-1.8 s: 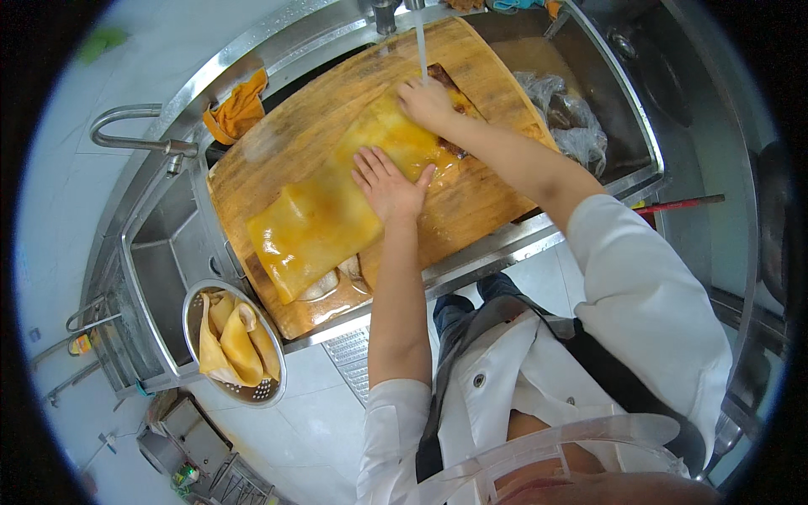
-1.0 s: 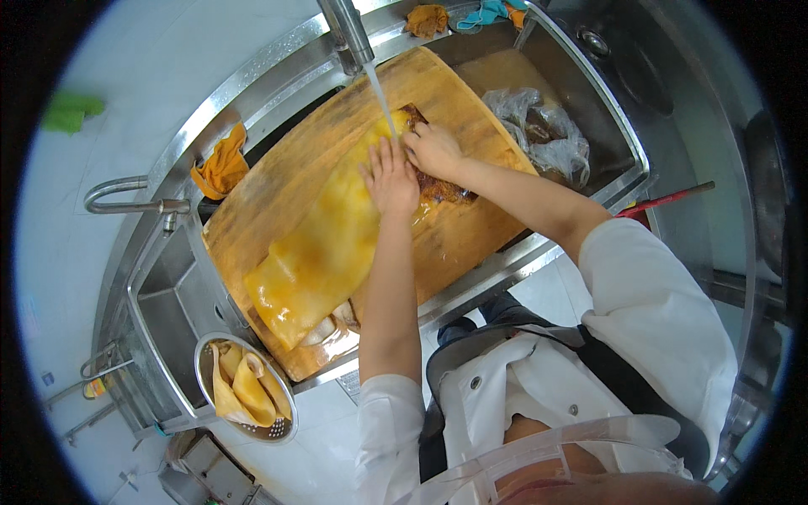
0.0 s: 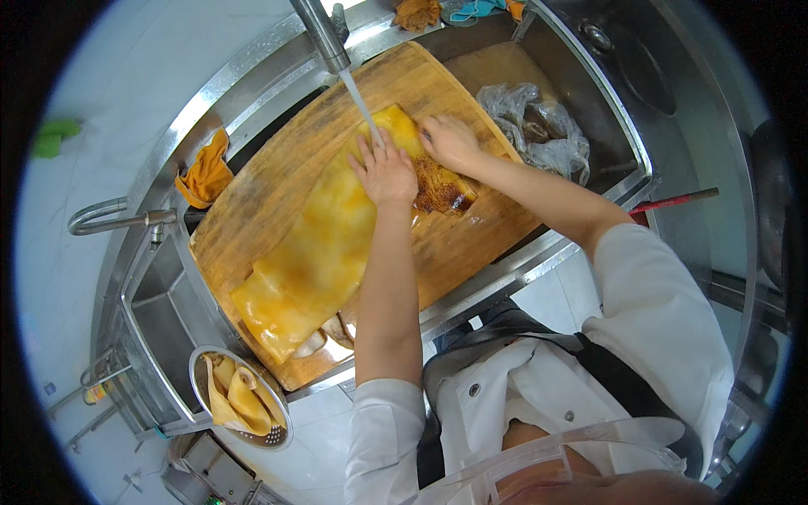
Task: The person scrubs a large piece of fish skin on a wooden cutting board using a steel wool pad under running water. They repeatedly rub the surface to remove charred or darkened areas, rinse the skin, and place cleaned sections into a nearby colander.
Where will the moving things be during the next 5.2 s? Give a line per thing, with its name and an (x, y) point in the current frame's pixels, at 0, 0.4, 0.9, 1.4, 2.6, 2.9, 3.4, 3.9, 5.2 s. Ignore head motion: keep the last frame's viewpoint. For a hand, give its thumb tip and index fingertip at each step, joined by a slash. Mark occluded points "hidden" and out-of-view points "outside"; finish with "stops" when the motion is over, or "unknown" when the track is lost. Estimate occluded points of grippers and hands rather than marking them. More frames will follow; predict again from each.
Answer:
steel wool pad: (427, 134) (415, 142) (408, 119) (401, 97) hidden hidden hidden hidden (437, 132)
yellow fish skin with a tapered end: hidden hidden (370, 178) (377, 168) (371, 176) (367, 179) (372, 175) (366, 179) (357, 156)
right hand: (424, 135)/(425, 128) (410, 158)/(412, 149) (407, 134)/(409, 126) (375, 88)/(376, 96) (378, 105)/(375, 98) (340, 144)/(333, 139) (353, 130)/(356, 125) (368, 122)/(368, 114) (428, 136)/(430, 128)

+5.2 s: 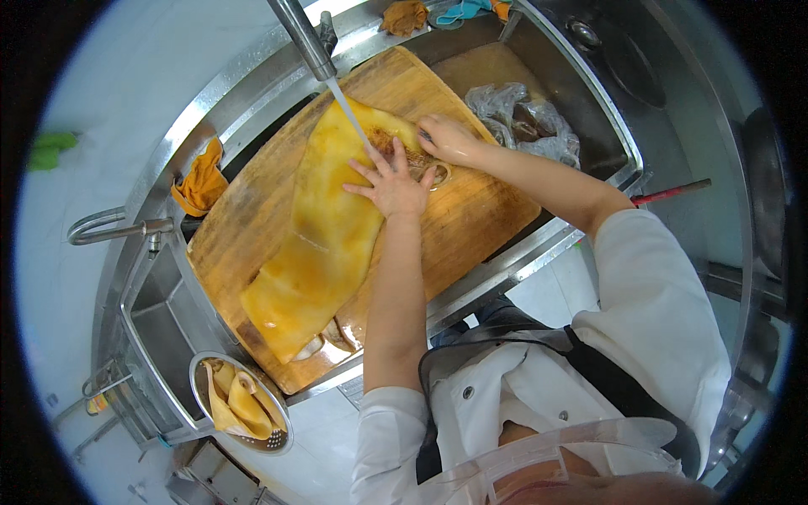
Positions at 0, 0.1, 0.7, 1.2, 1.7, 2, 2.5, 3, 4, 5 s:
steel wool pad: (427, 134) (400, 115) (443, 128) (479, 141) (452, 129) (465, 169) (411, 153) (391, 158) (358, 125) (376, 117)
right hand: (419, 138)/(420, 131) (393, 115)/(396, 107) (378, 96)/(376, 88) (467, 135)/(465, 127) (439, 138)/(437, 115) (457, 171)/(453, 160) (403, 152)/(400, 146) (383, 161)/(383, 153) (357, 134)/(358, 125) (375, 123)/(375, 115)

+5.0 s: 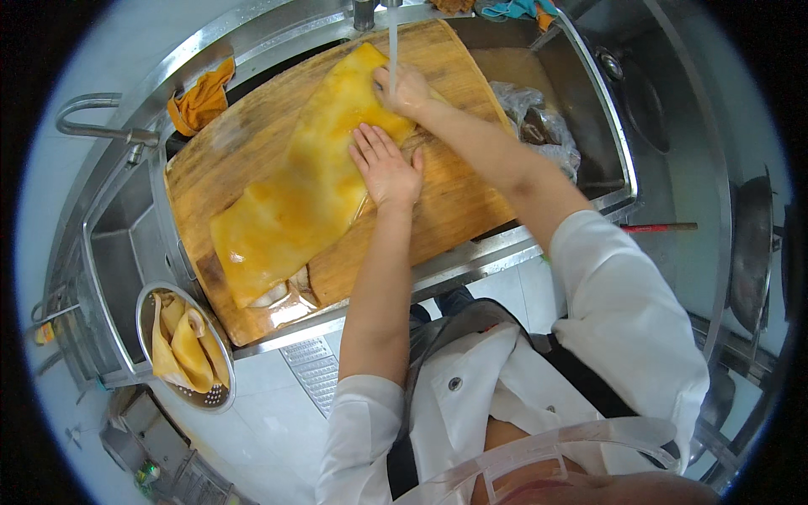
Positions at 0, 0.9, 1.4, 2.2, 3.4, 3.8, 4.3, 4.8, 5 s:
steel wool pad: (384, 83) (385, 121) (434, 138) (435, 112) (374, 142) (386, 112) (406, 140) (408, 137) (419, 135)
yellow fish skin with a tapered end: hidden (349, 125) (349, 115) (344, 108) (327, 108) (298, 134) (295, 140) (293, 145) (300, 139)
right hand: (381, 89)/(383, 82) (388, 132)/(385, 128) (425, 149)/(433, 121) (430, 121)/(428, 109) (372, 156)/(363, 129) (377, 127)/(378, 103) (400, 150)/(394, 137) (394, 139)/(393, 131) (358, 121)/(357, 119)

